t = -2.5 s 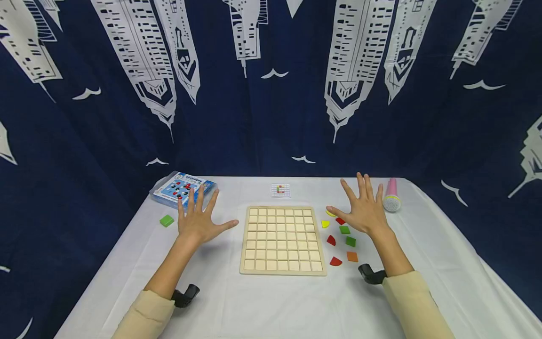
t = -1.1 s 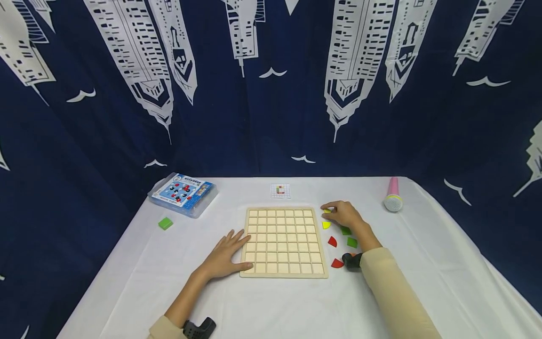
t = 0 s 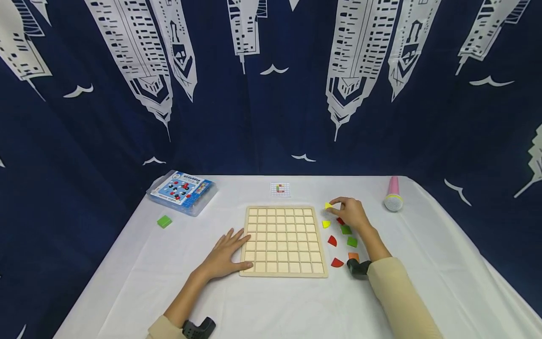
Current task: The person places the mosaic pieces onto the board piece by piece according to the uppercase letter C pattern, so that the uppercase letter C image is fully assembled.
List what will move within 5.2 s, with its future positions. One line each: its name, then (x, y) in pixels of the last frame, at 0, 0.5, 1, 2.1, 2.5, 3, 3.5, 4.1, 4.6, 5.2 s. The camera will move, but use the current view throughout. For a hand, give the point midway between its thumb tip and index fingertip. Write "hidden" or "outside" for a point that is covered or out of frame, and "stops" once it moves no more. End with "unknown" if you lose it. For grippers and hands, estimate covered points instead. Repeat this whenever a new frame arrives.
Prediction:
yellow quarter-circle tile: (328, 205) (291, 213) (288, 218) stops
red square tile: (340, 221) (340, 221) (340, 221) (346, 217) (298, 210) (280, 219) stops
right hand: (333, 208) (298, 214) (294, 218) (352, 218) (306, 211) (287, 219) (328, 217) (331, 222) (342, 226) (333, 222)

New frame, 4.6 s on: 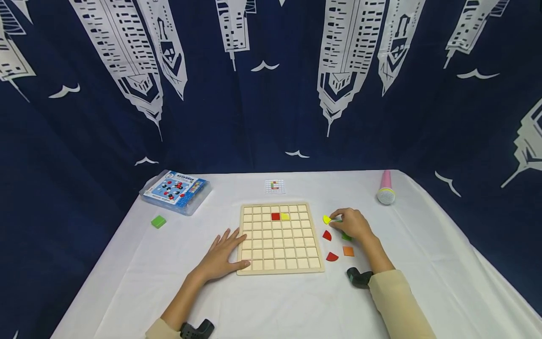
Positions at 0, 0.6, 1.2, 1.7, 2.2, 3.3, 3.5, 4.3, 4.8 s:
yellow quarter-circle tile: (327, 219) (322, 217) (268, 213) (266, 217) stops
green square tile: (340, 224) (340, 224) (340, 224) (340, 224) (340, 224) (339, 223) (338, 222) (318, 213) (270, 221)
right hand: (336, 221) (327, 217) (275, 212) (273, 216) (277, 214) (350, 222) (347, 220) (326, 214) (278, 220)

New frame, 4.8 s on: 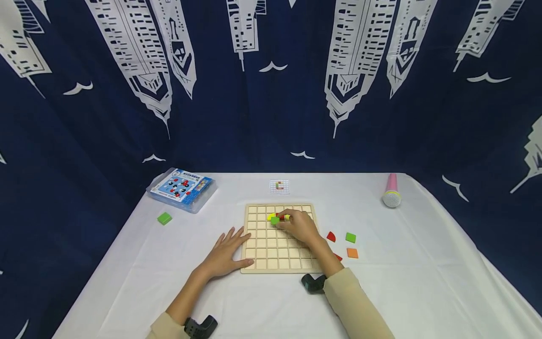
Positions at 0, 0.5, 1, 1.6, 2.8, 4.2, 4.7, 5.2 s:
green square tile: (351, 237) (351, 237) (351, 237) (351, 237) (273, 231) stops
right hand: (283, 220) (280, 223) (291, 222) (355, 235) (280, 232) (338, 234) (342, 236) (336, 235)

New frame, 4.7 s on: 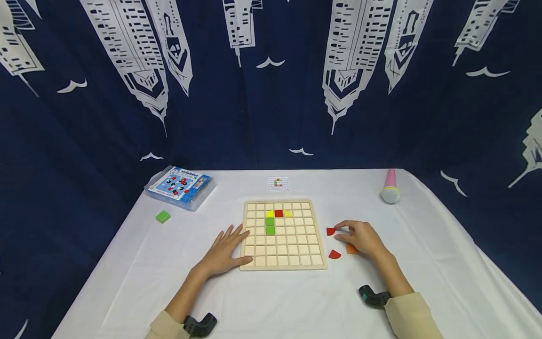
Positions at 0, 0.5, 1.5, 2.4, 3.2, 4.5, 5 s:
red quarter-circle tile: (330, 231) (330, 232) (280, 234) (270, 239) stops
orange square tile: (351, 250) (351, 250) (351, 250) (351, 250) (351, 249) (281, 239) (281, 239)
right hand: (341, 233) (334, 232) (288, 234) (279, 239) (357, 248) (289, 239) (334, 250)

